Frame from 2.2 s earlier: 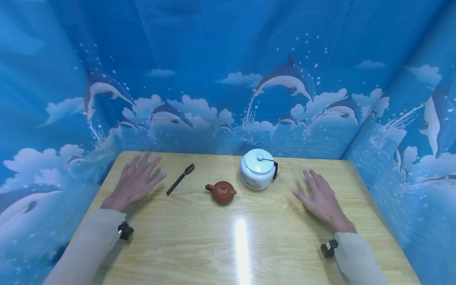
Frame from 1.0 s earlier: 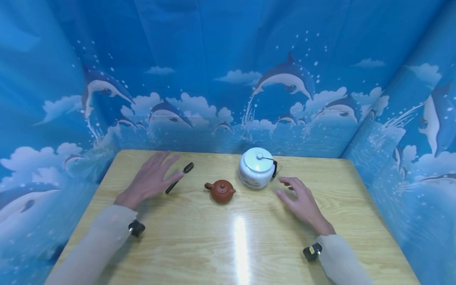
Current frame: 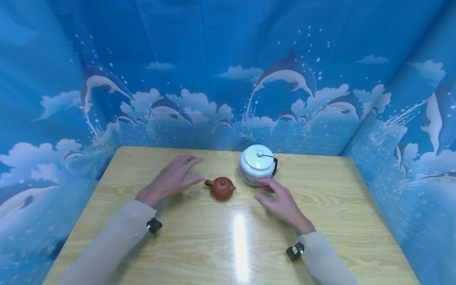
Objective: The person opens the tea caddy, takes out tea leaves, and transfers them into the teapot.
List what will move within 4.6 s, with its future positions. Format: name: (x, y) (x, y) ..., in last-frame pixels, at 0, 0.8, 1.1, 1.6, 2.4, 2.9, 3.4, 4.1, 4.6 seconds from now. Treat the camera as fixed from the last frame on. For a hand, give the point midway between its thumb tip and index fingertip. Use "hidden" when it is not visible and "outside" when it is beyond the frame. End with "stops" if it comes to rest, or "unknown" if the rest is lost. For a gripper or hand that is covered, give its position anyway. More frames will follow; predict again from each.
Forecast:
small brown clay teapot lid: (222, 184) (222, 184) (222, 184) (224, 184) (224, 184) (221, 184) (212, 192) (208, 208) (208, 211)
left hand: (203, 169) (216, 175) (219, 178) (223, 183) (223, 182) (220, 183) (212, 193) (208, 208) (208, 210)
right hand: (255, 189) (236, 188) (231, 187) (224, 185) stops

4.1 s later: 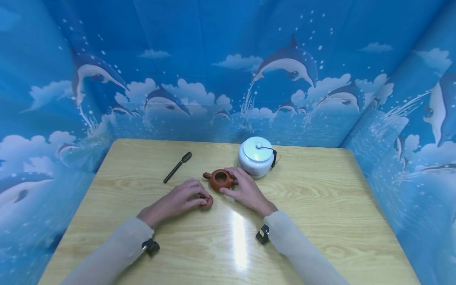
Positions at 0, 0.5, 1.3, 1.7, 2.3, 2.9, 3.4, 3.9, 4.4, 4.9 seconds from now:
left hand: (207, 201) (207, 204) (208, 205) (209, 200) (217, 187) (229, 169) (239, 156) (249, 147) (256, 145) (261, 146)
right hand: (221, 179) (221, 179) (222, 178) (230, 179) (255, 168) (276, 150) (272, 149) (267, 150) (264, 150) (263, 150)

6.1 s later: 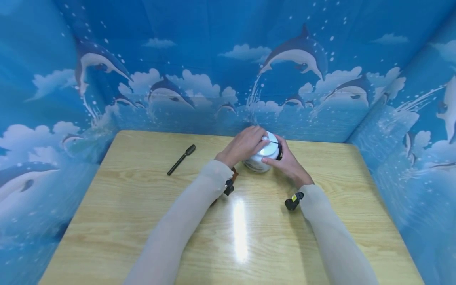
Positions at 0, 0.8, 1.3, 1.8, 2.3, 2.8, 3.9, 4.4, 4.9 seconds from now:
white tea caddy lid with tassel: (264, 143) (265, 142) (274, 143) (279, 159) (269, 187) (262, 201) (256, 203) stops
left hand: (268, 140) (267, 139) (276, 140) (282, 157) (272, 186) (265, 201) (260, 202) (245, 189) (218, 171)

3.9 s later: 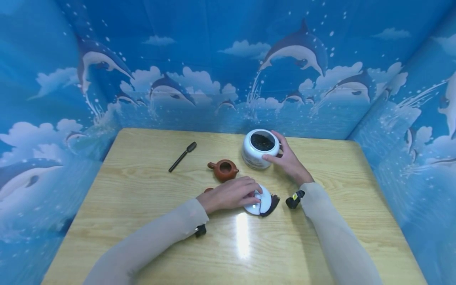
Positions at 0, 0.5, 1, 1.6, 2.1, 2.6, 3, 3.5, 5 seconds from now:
dark long-handled tea scoop: (182, 157) (182, 157) (182, 157) (182, 157) (183, 156) (183, 156) (183, 157) (183, 150) (225, 130)
left hand: (260, 198) (245, 186) (218, 168) (186, 155) (177, 160) (177, 165) (174, 162) (173, 151) (215, 127)

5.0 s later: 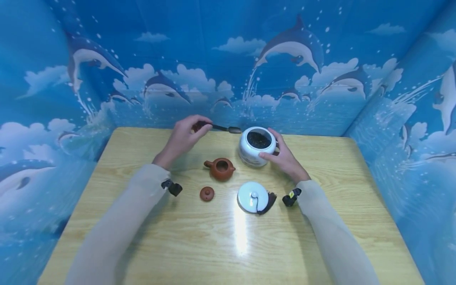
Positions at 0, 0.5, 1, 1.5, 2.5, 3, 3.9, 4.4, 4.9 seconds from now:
dark long-handled tea scoop: (221, 128) (239, 132) (247, 133) (251, 135) (246, 134) (241, 134) (225, 129) (207, 137) (203, 148)
scoopful of dark tea leaves: hidden hidden hidden hidden hidden (257, 137) (241, 129) (224, 138) (219, 150)
left hand: (211, 125) (231, 127) (245, 131) (249, 136) (245, 134) (235, 129) (211, 124) (193, 132) (189, 142)

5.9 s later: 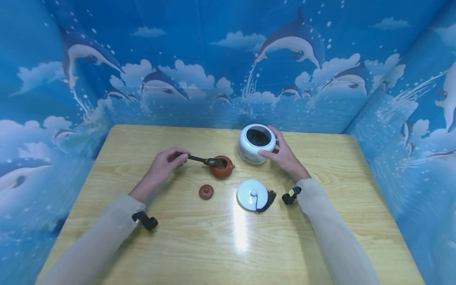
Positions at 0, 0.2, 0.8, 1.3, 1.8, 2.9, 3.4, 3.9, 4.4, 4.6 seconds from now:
dark long-handled tea scoop: (201, 160) (202, 159) (203, 158) (205, 158) (207, 150) (237, 128) (245, 129) (251, 134) stops
left hand: (187, 154) (189, 153) (196, 156) (196, 157) (193, 144) (226, 122) (242, 126) (250, 135) stops

